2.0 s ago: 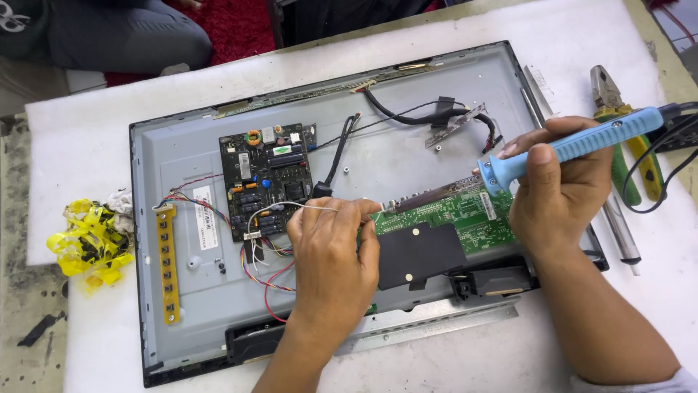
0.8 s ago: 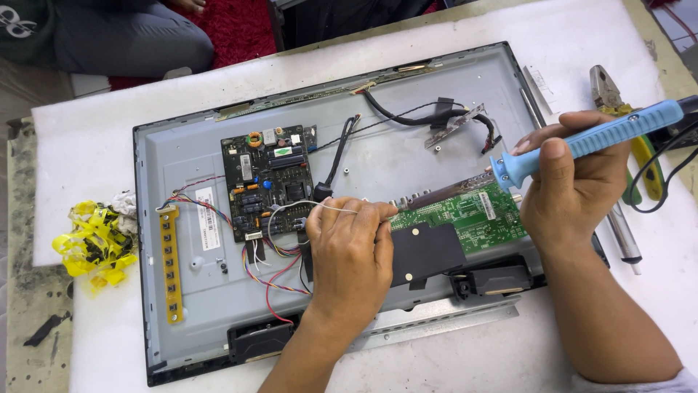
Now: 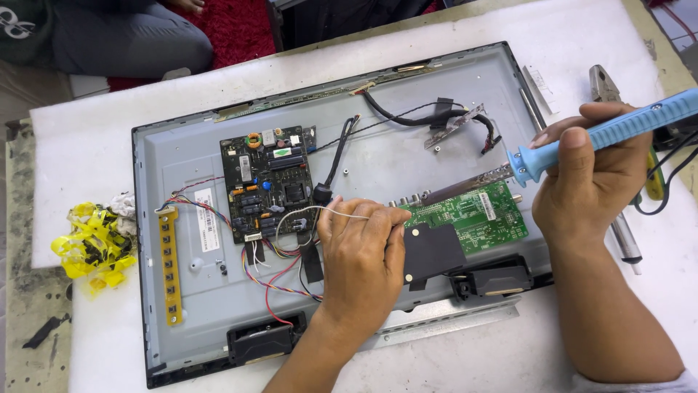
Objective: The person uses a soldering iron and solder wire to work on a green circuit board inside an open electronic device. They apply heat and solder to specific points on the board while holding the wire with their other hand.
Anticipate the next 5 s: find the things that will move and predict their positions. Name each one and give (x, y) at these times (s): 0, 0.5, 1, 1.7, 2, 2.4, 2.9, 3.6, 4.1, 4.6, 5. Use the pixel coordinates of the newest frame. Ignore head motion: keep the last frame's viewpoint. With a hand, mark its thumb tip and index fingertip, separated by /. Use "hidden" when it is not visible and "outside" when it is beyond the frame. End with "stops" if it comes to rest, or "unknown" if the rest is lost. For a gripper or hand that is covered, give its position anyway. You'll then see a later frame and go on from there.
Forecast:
blue soldering iron: (543, 157) (544, 157) (554, 153) (555, 149) (573, 144) (571, 142) (577, 140) (602, 135) (627, 127) (637, 123) (646, 122)
right hand: (574, 130)/(587, 116) (576, 128)/(589, 114) (589, 122)/(600, 107) (587, 115)/(595, 104) (611, 105)/(616, 97) (606, 103)/(612, 95) (613, 100)/(618, 94) (643, 94)/(648, 89) (672, 85)/(676, 81) (683, 79)/(690, 76) (695, 77)/(697, 75)

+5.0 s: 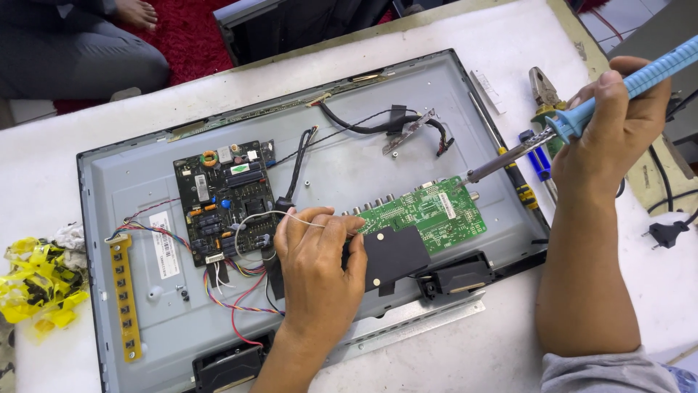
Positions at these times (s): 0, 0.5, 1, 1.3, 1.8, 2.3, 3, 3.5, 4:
blue soldering iron: (576, 118) (577, 118) (565, 117) (563, 115) (554, 120) (555, 118) (558, 120) (560, 120) (567, 119)
solder wire: (292, 216) (289, 219) (354, 209) (371, 181) (361, 182) (368, 184) (369, 185) (371, 184) (377, 182)
left hand: (356, 237)/(360, 230) (358, 235)/(362, 225) (423, 227)/(431, 221) (438, 199)/(447, 181) (429, 197)/(435, 181) (435, 199)/(440, 183) (436, 201)/(443, 186) (432, 193)/(440, 181) (440, 193)/(448, 182)
right hand: (611, 77)/(613, 74) (605, 72)/(608, 67) (592, 75)/(596, 71) (593, 73)/(596, 70) (583, 75)/(586, 71) (588, 73)/(590, 69) (592, 76)/(593, 72) (595, 77)/(596, 70) (608, 77)/(606, 70)

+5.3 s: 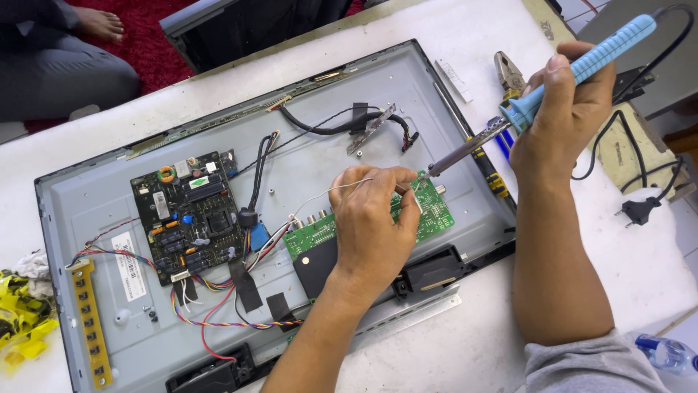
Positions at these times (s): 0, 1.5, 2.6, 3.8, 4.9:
left hand: (407, 195)/(412, 181) (406, 196)/(412, 181) (413, 198)/(419, 187) (418, 201)/(424, 192) (406, 207)/(413, 194)

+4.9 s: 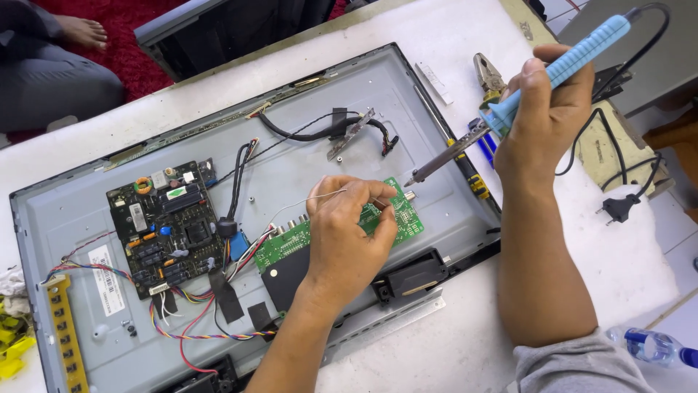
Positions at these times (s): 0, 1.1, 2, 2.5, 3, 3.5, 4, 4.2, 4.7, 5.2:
blue soldering iron: (506, 114) (495, 122) (511, 118) (497, 122) (509, 120) (495, 126) (498, 124) (483, 129) (467, 134) (469, 128)
solder wire: (316, 196) (317, 197) (314, 194) (317, 200) (319, 199) (325, 204) (317, 203) (311, 203) (289, 196) (293, 199)
left hand: (386, 212)/(392, 199) (387, 212)/(393, 201) (385, 212)/(391, 199) (393, 214)/(398, 205) (389, 214)/(396, 204) (399, 222)/(403, 216) (391, 228)/(398, 220) (374, 236)/(386, 226) (347, 230)/(356, 214) (355, 245)/(363, 241)
right hand: (533, 67)/(536, 61) (517, 74)/(519, 67) (537, 67)/(537, 60) (517, 73)/(520, 66) (530, 69)/(530, 62) (510, 74)/(512, 68) (515, 72)/(515, 65) (499, 77)/(499, 71) (478, 84)/(475, 79) (481, 79)/(480, 76)

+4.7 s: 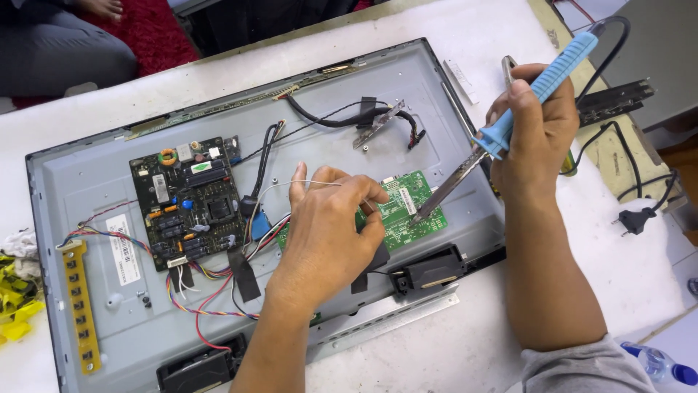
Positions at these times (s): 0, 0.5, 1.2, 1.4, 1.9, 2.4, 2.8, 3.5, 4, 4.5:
blue soldering iron: (501, 133) (502, 127) (566, 116) (580, 112) (587, 111) (578, 111) (558, 112) (554, 116) (506, 131) (494, 137)
solder wire: (316, 181) (319, 184) (339, 191) (321, 187) (306, 174) (300, 163) (299, 161) (332, 202) (320, 200) (295, 193)
green circuit board: (393, 216) (391, 217) (362, 208) (354, 193) (385, 185) (378, 176) (378, 175) (357, 205) (388, 206) (371, 211)
left hand: (372, 220)/(382, 204) (379, 235)/(386, 232) (380, 222)/(389, 207) (373, 205)/(376, 206) (366, 198)/(374, 194) (364, 178)/(369, 178) (362, 175)/(366, 176) (356, 231)/(379, 221) (387, 248)/(379, 174) (368, 258)/(350, 176)
right hand: (518, 83)/(515, 78) (522, 78)/(520, 76) (620, 69)/(609, 56) (629, 67)/(615, 53) (637, 67)/(619, 53) (629, 68)/(611, 54) (616, 73)/(597, 58) (608, 74)/(589, 58) (543, 81)/(536, 75) (525, 85)/(518, 78)

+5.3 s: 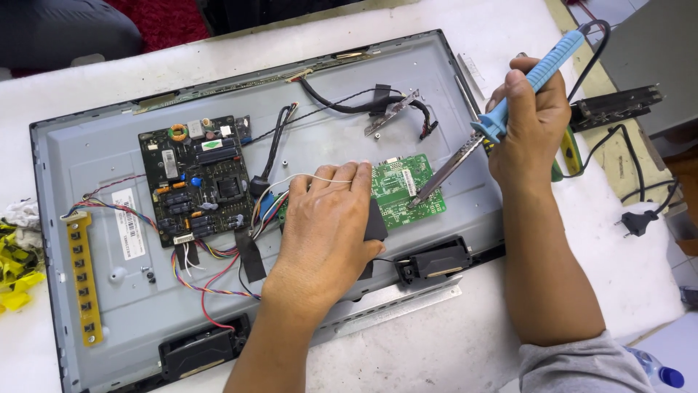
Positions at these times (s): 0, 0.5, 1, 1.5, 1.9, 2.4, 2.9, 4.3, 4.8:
blue soldering iron: (495, 122) (490, 123) (506, 119) (502, 123) (502, 123) (502, 123) (510, 122) (509, 124) (501, 128)
solder wire: (310, 176) (310, 174) (293, 170) (307, 167) (306, 161) (327, 170) stops
left hand: (378, 247)/(365, 166) (379, 249)/(366, 170) (372, 203)/(371, 162) (371, 197)/(383, 181) (376, 193)/(386, 164) (401, 211)/(410, 181) (396, 204)/(406, 179) (393, 205)/(405, 179) (392, 206)/(408, 184)
right hand: (513, 73)/(513, 68) (507, 76)/(507, 71) (530, 69)/(528, 67) (523, 73)/(522, 68) (523, 73)/(522, 68) (524, 73)/(523, 70) (535, 71)/(534, 70) (536, 72)/(532, 69) (522, 77)/(519, 76)

